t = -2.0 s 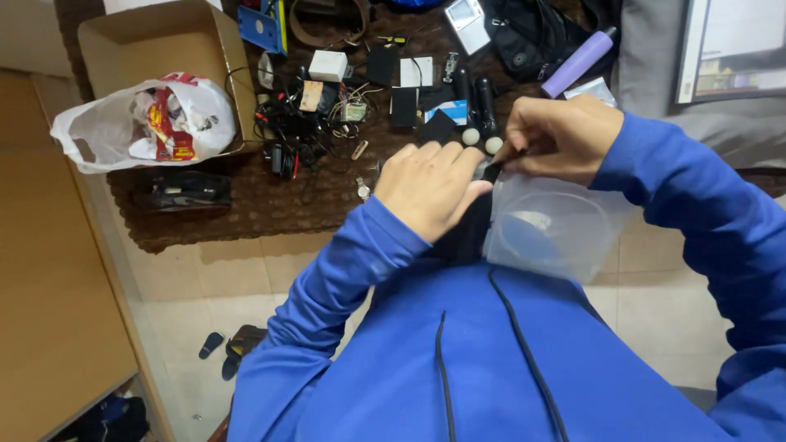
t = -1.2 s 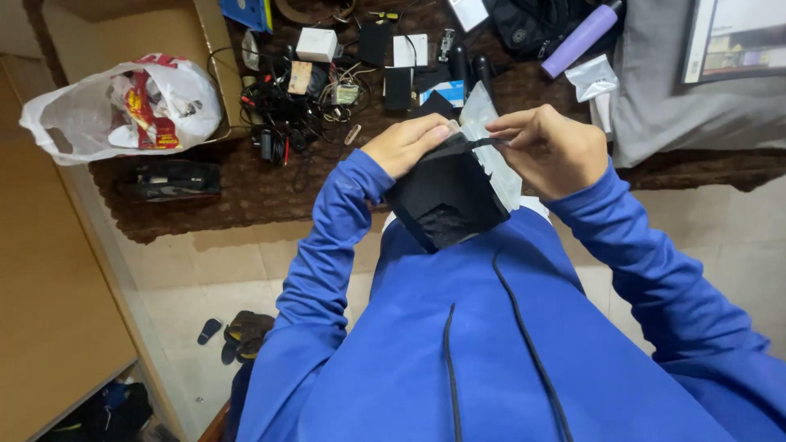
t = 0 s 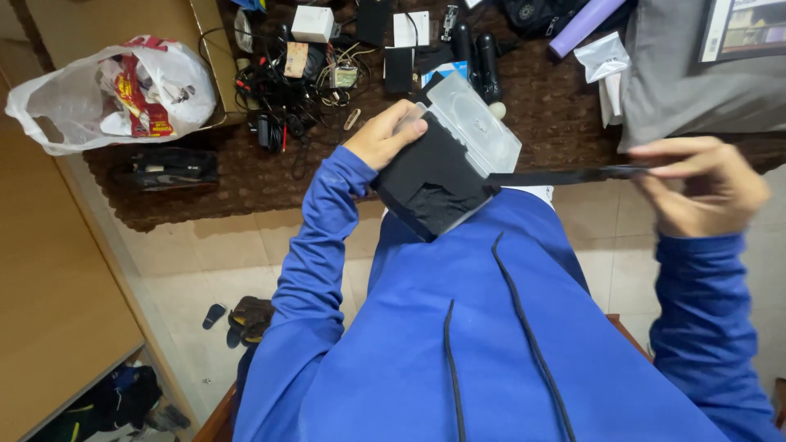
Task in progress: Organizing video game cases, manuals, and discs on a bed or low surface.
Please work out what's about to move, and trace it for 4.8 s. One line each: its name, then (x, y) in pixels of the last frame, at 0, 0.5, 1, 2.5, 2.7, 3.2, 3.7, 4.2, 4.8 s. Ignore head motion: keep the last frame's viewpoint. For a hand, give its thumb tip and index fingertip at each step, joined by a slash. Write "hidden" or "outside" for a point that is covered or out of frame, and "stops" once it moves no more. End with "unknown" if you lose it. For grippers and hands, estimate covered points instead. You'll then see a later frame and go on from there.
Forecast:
clear plastic disc case with black padding: (447, 162) (428, 160) (429, 192) (479, 191) (482, 190) (460, 173) (488, 53) (463, 63) (463, 63)
strip of black tape: (565, 176) (574, 180) (528, 192) hidden hidden hidden (636, 151) (584, 148) (487, 181)
strip of black tape: (405, 215) (396, 218) (410, 262) (436, 241) (442, 242) (439, 229) hidden hidden hidden
left hand: (425, 128)/(421, 122) (391, 145)/(393, 124) (387, 184)/(403, 173) (530, 146)/(535, 137) (534, 150)/(538, 142) (479, 110)/(479, 112) (534, 88)/(532, 56) (571, 157)/(569, 145) (489, 175)/(494, 158)
right hand: (630, 169)/(661, 176) (660, 190)/(694, 200) (609, 209)/(628, 215) unknown

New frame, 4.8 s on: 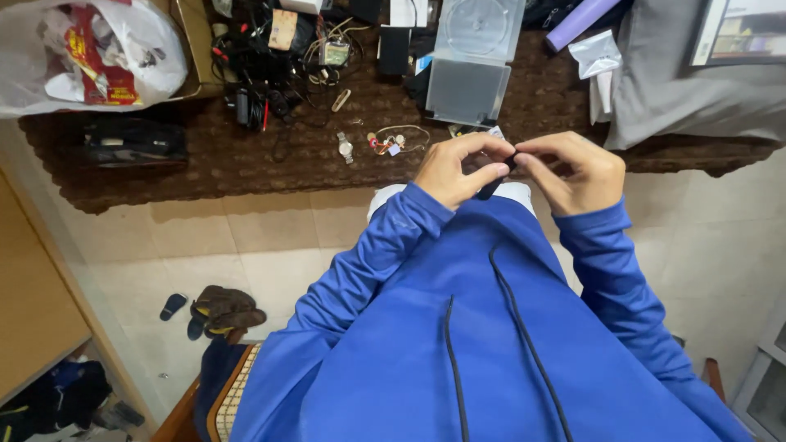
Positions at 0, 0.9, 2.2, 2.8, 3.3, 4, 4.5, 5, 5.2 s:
strip of black tape: (501, 174) (457, 208) (365, 250) (334, 266) (358, 263) (348, 266) stops
left hand: (502, 168)/(508, 150) (448, 219)/(451, 206) (357, 270)/(362, 247) (326, 275)/(323, 261) (345, 280)/(342, 267) (344, 274)/(338, 268) (347, 275)/(340, 265) (345, 266)/(344, 256) (343, 275)/(339, 260)
right hand: (523, 154)/(525, 143) (476, 184)/(475, 177) (379, 238)/(375, 231) (348, 261)/(349, 257) (373, 252)/(381, 259) (358, 263)/(361, 259) (362, 255)/(361, 250) (359, 258)/(361, 257) (363, 251)/(364, 253)

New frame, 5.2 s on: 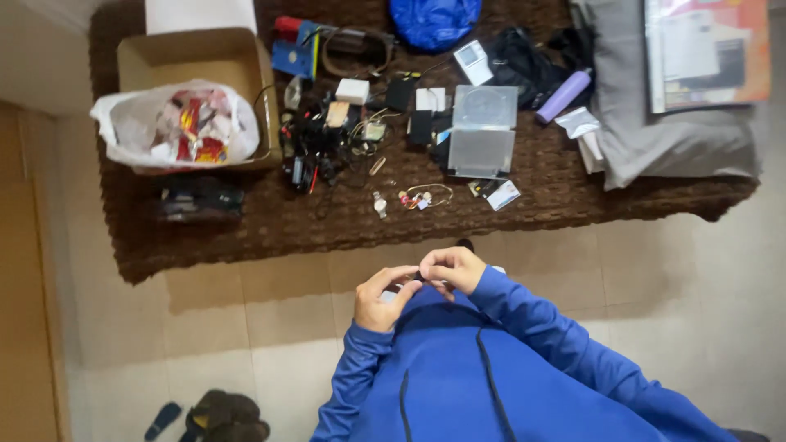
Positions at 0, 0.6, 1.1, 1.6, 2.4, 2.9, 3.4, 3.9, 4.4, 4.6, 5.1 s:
strip of black tape: (419, 276) (420, 275) (415, 272) (421, 281) (412, 275) (407, 279) (425, 263) (417, 257) (360, 229) (346, 214) (225, 176)
left hand: (416, 282)/(413, 268) (419, 284)/(413, 275) (416, 283)/(411, 267) (422, 289)/(415, 276) (417, 278)/(405, 270) (401, 276)/(396, 264) (418, 273)/(412, 261) (422, 257)/(410, 248) (379, 236)/(375, 242) (354, 225)/(349, 232) (235, 167)/(223, 168)
right hand: (427, 272)/(425, 277) (428, 273)/(425, 277) (423, 272)/(422, 269) (427, 274)/(425, 277) (426, 272)/(415, 272) (419, 274)/(414, 274) (432, 255)/(424, 255) (438, 258)/(430, 254) (461, 251)/(448, 243) (465, 242)/(457, 239) (430, 228)/(426, 225)

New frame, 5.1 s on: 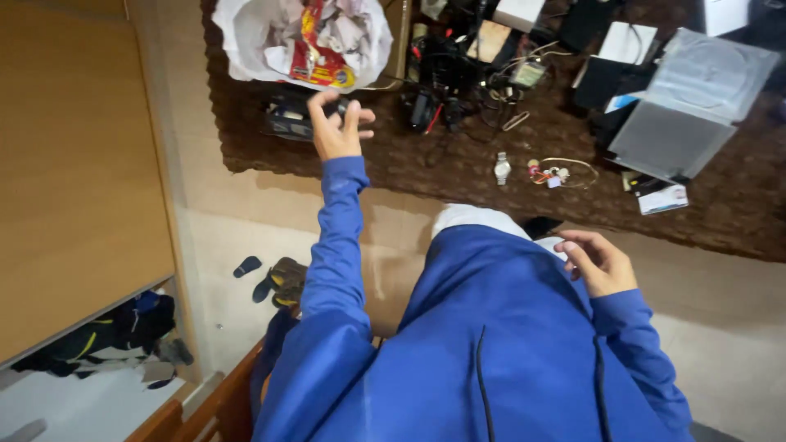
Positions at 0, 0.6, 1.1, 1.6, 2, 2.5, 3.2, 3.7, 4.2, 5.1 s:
clear plastic disc case with black padding: (691, 108) (691, 108) (691, 108) (636, 141) (682, 157) (661, 182) (615, 207) (622, 213) (637, 217) (675, 247)
strip of black tape: (340, 110) (335, 43) hidden hidden hidden hidden hidden hidden hidden hidden
strip of black tape: hidden hidden hidden hidden (664, 210) (657, 252) (588, 273) (625, 285) (636, 301) (660, 346)
left hand: (354, 102)/(339, 98) (302, 28)/(312, 33) (309, 79)/(306, 76) (495, 223)/(493, 219) (656, 227)/(689, 192) (646, 223)/(677, 207) (586, 251)/(607, 237) (619, 258)/(636, 242) (638, 273)/(660, 254) (658, 299)/(690, 290)
right hand: (568, 243)/(563, 232) (558, 243)/(556, 233) (606, 252)/(607, 247) (640, 196)/(657, 180) (659, 213)/(664, 202) (677, 251)/(685, 229) (595, 287)/(597, 274) (626, 295)/(640, 271) (638, 307)/(654, 291) (661, 334)/(684, 334)

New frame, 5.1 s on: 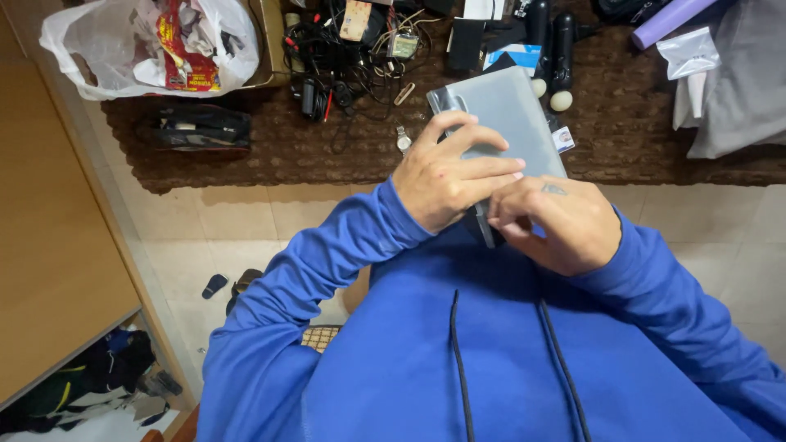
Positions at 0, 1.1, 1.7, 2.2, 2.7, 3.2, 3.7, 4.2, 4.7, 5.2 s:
clear plastic disc case with black padding: (501, 138) (520, 160) (515, 156) (468, 155) (465, 145) (463, 145) (456, 146) (439, 83) (480, 40) (528, 19)
strip of black tape: (495, 233) (541, 217) (536, 129) (448, 167) (440, 183) (433, 189) (440, 216) (525, 195) (620, 156) (672, 135)
left hand: (493, 190)/(516, 175) (475, 176)/(519, 156) (513, 143)/(515, 72) (448, 110)/(454, 87) (443, 127)/(447, 111) (432, 138)/(447, 118) (417, 132)/(433, 105) (383, 78)/(397, 52) (399, 61)/(417, 34) (442, 41)/(453, 1)
right hand: (500, 223)/(507, 214) (557, 235)/(568, 231) (572, 111)/(593, 96) (463, 183)/(472, 173) (446, 196)/(443, 187) (454, 207)/(450, 196) (478, 262)/(474, 253) (611, 251)/(624, 239) unknown

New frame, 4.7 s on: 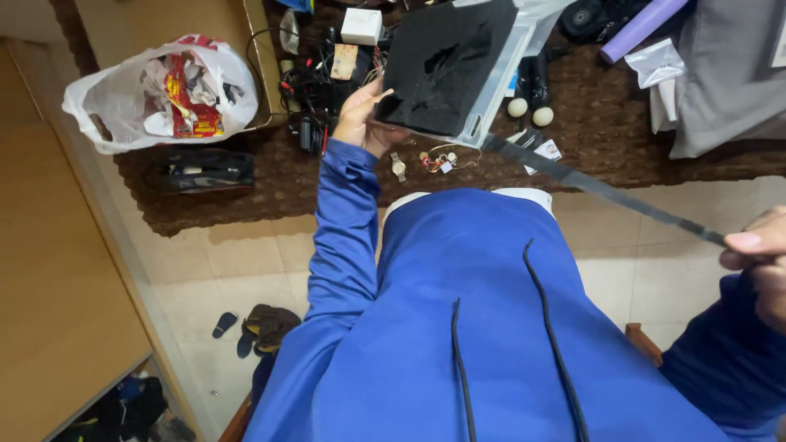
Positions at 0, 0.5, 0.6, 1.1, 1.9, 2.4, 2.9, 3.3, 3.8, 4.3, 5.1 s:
clear plastic disc case with black padding: (457, 71) (496, 51) (498, 45) (501, 85) (597, 143) (577, 148) (546, 133) (513, 115) (510, 57) (503, 60) (503, 60)
strip of black tape: (602, 165) (654, 140) (641, 132) (636, 105) hidden hidden (651, 175) (574, 245) (611, 186) (622, 149) (554, 109)
left hand: (385, 95)/(400, 69) (421, 76)/(428, 40) (429, 67)/(434, 36) (414, 84)/(446, 82) (619, 120)/(601, 81) (634, 146)/(578, 96) (612, 126)/(554, 88) (574, 91)/(521, 65) (561, 88)/(575, 57) (561, 187)/(567, 173) (544, 120)/(551, 105)

